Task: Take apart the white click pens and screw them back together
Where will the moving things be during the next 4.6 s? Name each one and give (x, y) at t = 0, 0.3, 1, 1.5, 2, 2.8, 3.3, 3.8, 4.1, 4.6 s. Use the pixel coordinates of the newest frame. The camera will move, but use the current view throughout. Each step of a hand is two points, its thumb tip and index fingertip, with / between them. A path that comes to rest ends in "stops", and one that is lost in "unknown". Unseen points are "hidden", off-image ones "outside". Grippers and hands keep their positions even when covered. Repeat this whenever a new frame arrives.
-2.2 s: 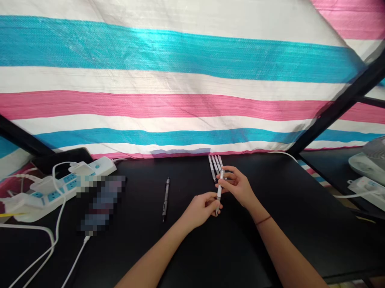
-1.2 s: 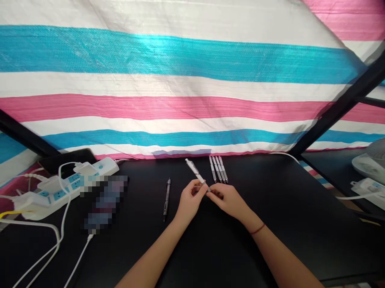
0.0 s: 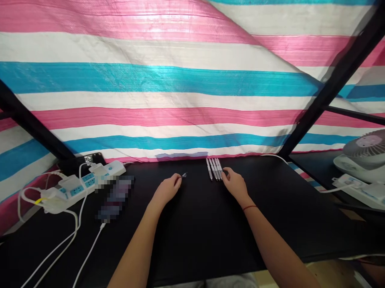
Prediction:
black click pen: (180, 178) (197, 186) (199, 179) (200, 173) (200, 175) stops
left hand: (181, 180)/(182, 182) (195, 186)/(198, 187) (192, 180)/(195, 183) (190, 179)/(194, 178) (189, 179)/(192, 176) stops
right hand: (221, 174)/(221, 171) (202, 182)/(198, 183) (209, 178)/(211, 186) (214, 175)/(212, 172) (217, 173)/(216, 177) (216, 173)/(218, 179) (217, 171)/(218, 178) (218, 170)/(217, 173) (217, 170)/(217, 172) (217, 171)/(218, 176)

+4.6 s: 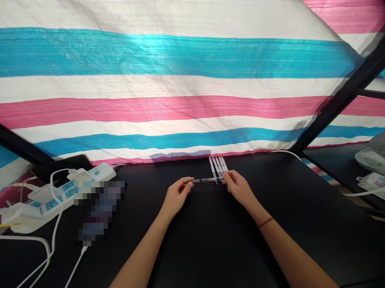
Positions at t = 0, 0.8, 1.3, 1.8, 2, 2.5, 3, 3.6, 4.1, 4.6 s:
black click pen: (207, 180) (202, 170) (207, 170) (206, 177) (208, 177) (208, 179) (206, 179) (219, 191) (219, 200) (218, 200)
left hand: (192, 183)/(193, 179) (180, 176)/(183, 173) (185, 178)/(185, 175) (190, 182)/(191, 178) (192, 183)/(193, 180) (191, 183)/(192, 180) (190, 181)/(192, 180) (216, 203)/(220, 198) (223, 208)/(225, 207) (222, 208)/(225, 207)
right hand: (224, 174)/(224, 180) (235, 168)/(236, 166) (234, 167)/(232, 167) (227, 173)/(224, 172) (227, 173)/(225, 174) (226, 173)/(226, 180) (222, 182)/(218, 176) (226, 176)/(226, 166) (217, 186)/(218, 174) (217, 186)/(219, 175)

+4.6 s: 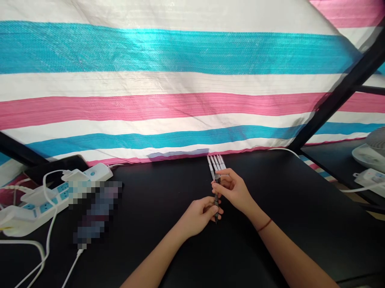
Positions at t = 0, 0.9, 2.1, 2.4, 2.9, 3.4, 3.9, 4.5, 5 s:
black click pen: (217, 199) (217, 198) (216, 198) (217, 198) (199, 179) (229, 169) stops
left hand: (220, 207)/(223, 206) (220, 206)/(223, 206) (219, 205)/(221, 206) (220, 206)/(222, 205) (207, 189)/(207, 183) (206, 189)/(206, 183) (202, 192)/(204, 198) (203, 196)/(202, 203) (199, 193)/(195, 204)
right hand: (215, 185)/(217, 174) (215, 183)/(218, 173) (216, 182)/(216, 171) (217, 183)/(217, 172) (210, 193)/(212, 198) (232, 175)/(235, 181) (227, 176)/(228, 181) (207, 193)/(210, 197) (200, 190)/(201, 195)

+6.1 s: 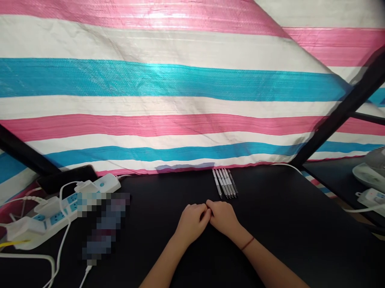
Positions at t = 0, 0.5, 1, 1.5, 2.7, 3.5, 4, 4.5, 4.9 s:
white click pen: (230, 183) (230, 183) (230, 183) (230, 183) (198, 214) (196, 208) (203, 206) (207, 215) (216, 210)
black click pen: (233, 183) (233, 183) (233, 183) (233, 183) (205, 220) (201, 210) (206, 220) (198, 222) (198, 214)
bunch of white click pens: (222, 183) (222, 183) (222, 183) (221, 179) (192, 223) (190, 223) (192, 223) (189, 223) (188, 223)
left hand: (208, 210)/(206, 219) (208, 210)/(206, 220) (208, 210)/(206, 220) (209, 208)/(205, 220) (192, 198)/(193, 191) (192, 196)/(195, 187) (197, 198)/(197, 187) (200, 201)/(201, 190) (202, 208)/(202, 191)
right hand: (209, 210)/(210, 212) (209, 210)/(210, 211) (209, 209)/(210, 211) (216, 192)/(218, 199) (199, 207)/(199, 200) (194, 215)/(196, 203) (204, 205)/(205, 206) (203, 204)/(202, 201) (210, 202)/(211, 195)

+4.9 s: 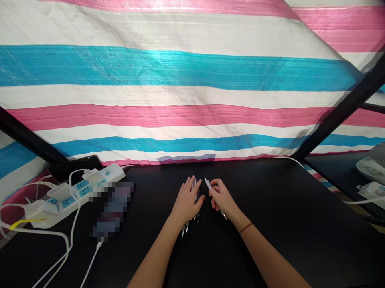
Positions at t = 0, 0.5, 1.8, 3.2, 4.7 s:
white click pen: (216, 198) (204, 210) (220, 185) (205, 182) (208, 180)
bunch of white click pens: (189, 210) (188, 212) (186, 197) (185, 200) (185, 200)
left hand: (202, 197)/(203, 181) (196, 193)/(199, 184) (194, 191)/(193, 180) (194, 186)/(197, 184) (193, 184)/(195, 182)
right hand: (210, 191)/(211, 185) (189, 228)/(191, 202) (224, 175)/(223, 180) stops

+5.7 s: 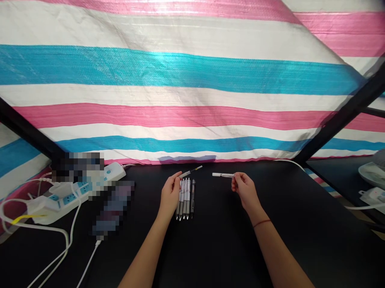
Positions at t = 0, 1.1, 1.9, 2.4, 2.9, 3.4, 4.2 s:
left hand: (180, 178)/(181, 173) (179, 177)/(182, 176) (182, 178)/(185, 177) (189, 182)/(191, 179) stops
right hand: (233, 172)/(234, 177) (231, 173)/(232, 172) (233, 173)/(232, 172) (225, 176)/(223, 175) (224, 176)/(223, 178) (224, 177)/(223, 181) (222, 179)/(222, 176)

